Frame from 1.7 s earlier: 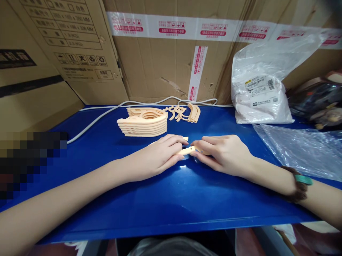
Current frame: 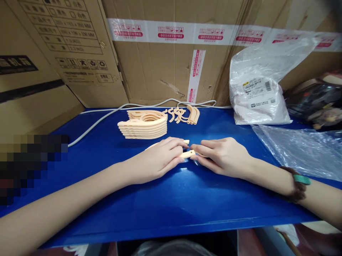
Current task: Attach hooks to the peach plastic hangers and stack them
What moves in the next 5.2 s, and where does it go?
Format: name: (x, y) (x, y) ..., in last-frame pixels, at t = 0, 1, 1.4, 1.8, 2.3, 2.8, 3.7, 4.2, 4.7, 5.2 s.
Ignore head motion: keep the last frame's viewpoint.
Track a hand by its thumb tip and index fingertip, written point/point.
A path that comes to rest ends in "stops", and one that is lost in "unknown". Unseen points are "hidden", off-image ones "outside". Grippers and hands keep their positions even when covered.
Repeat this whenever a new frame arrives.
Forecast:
peach folding plastic hanger: (188, 154) (188, 156) (193, 169) (180, 179) (182, 178) (182, 179) (182, 162) (183, 159) (183, 158) (189, 159)
left hand: (184, 160)/(191, 157) (184, 161)/(188, 160) (188, 173)/(184, 168) (182, 157)/(189, 151) (181, 155)/(187, 149) (181, 154)/(185, 146) (182, 158)/(188, 154) (166, 152)/(188, 151) (170, 149)/(187, 147) (177, 157)/(191, 144)
right hand: (195, 157)/(193, 152) (195, 160)/(197, 158) (198, 174)/(210, 172) (206, 218)/(210, 188) (193, 174)/(196, 164) (191, 199)/(191, 170) (196, 169)/(192, 168) (200, 152)/(194, 155) (199, 152)/(198, 152) (191, 162)/(190, 149)

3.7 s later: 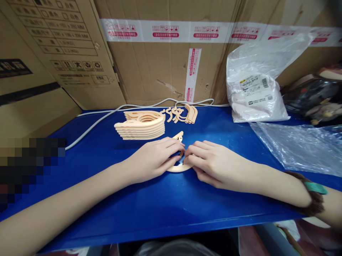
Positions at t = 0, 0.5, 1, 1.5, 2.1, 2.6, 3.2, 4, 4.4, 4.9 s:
peach folding plastic hanger: (180, 162) (181, 159) (181, 158) (187, 159) (185, 157) (188, 149) (185, 145) (184, 131) (151, 96) (143, 106)
left hand: (180, 158)/(186, 154) (163, 152)/(185, 151) (168, 150)/(185, 146) (174, 157)/(189, 144) (186, 172)/(186, 142) (186, 164)/(187, 136) (186, 166)/(186, 130) (173, 148)/(174, 115) (142, 107)/(140, 90) (126, 108)/(130, 97)
right hand: (194, 168)/(190, 168) (198, 152)/(192, 154) (197, 151)/(196, 152) (189, 162)/(188, 149) (189, 163)/(188, 151) (193, 138)/(200, 146) (193, 133)/(200, 148) (204, 115)/(198, 133) (194, 139)/(189, 139) (190, 159)/(182, 146)

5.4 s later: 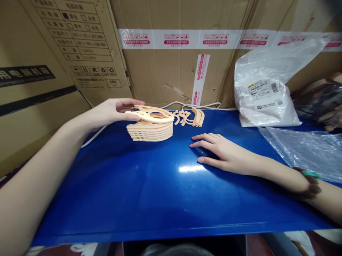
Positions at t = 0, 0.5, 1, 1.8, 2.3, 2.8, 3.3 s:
left hand: (141, 118)/(144, 104) (140, 122)/(144, 107) (140, 125)/(145, 110) (138, 129)/(132, 121) (137, 128)/(136, 124) (136, 109)/(135, 105) (141, 115)/(141, 113)

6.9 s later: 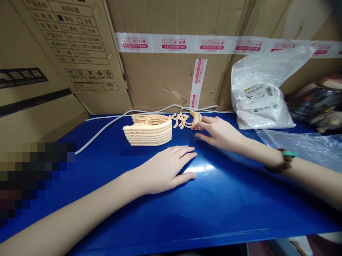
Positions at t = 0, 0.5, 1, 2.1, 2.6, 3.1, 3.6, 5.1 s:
peach plastic hook: (188, 119) (186, 119) (200, 121) (191, 151) (192, 152) (190, 148) (208, 141) (207, 137)
peach plastic hanger arm: (194, 119) (194, 119) (194, 119) (194, 119) (201, 136) (203, 158) (202, 156) (186, 164)
right hand: (196, 134)/(193, 129) (185, 124)/(188, 128) (204, 129)/(204, 133) (209, 136)/(206, 129) (209, 133)/(202, 126) (208, 142)/(200, 136) (206, 146)/(208, 153) (202, 145)/(200, 148)

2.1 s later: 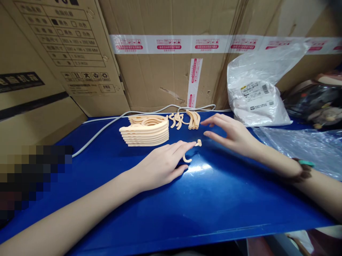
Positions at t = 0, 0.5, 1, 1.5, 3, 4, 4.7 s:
peach plastic hook: (186, 150) (187, 151) (185, 148) (203, 140) (202, 136) stops
peach plastic hanger arm: (191, 120) (197, 136) (198, 157) (197, 155) (182, 163) stops
left hand: (187, 166)/(197, 145) (187, 164)/(195, 144) (186, 163)/(194, 141) (185, 160)/(191, 143) (186, 165)/(180, 163) stops
right hand: (205, 135)/(201, 128) (205, 132)/(198, 125) (203, 141)/(195, 135) (200, 145)/(203, 152) (197, 144)/(195, 147) (198, 144)/(195, 134) (198, 145)/(192, 132)

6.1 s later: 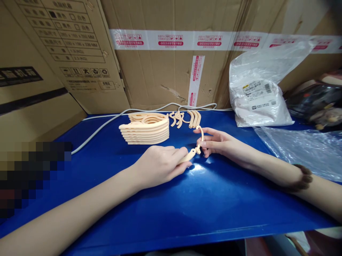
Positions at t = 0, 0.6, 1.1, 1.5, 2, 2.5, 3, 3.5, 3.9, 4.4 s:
peach plastic hook: (202, 136) (202, 136) (203, 136) (203, 137) (203, 135) (204, 135) (203, 137) (202, 139) (204, 135) (211, 133)
peach plastic hanger arm: (183, 159) (181, 156) (179, 155) (178, 155) (178, 155) (179, 156) (179, 158) (179, 159) (176, 154) (172, 153)
left hand: (191, 163)/(181, 161) (189, 161)/(182, 159) (190, 159)/(183, 156) (189, 161)/(183, 157) (190, 161)/(182, 156) (188, 160)/(185, 157) (188, 162)/(185, 161) (192, 166)/(184, 163) (188, 159)/(179, 157) (186, 158)/(192, 147)
right hand: (200, 144)/(193, 132) (199, 145)/(193, 134) (199, 145)/(195, 134) (198, 146)/(195, 135) (199, 146)/(192, 131) (201, 143)/(195, 134) (200, 146)/(191, 135) (201, 148)/(188, 135) (200, 144)/(193, 130) (202, 140)/(194, 125)

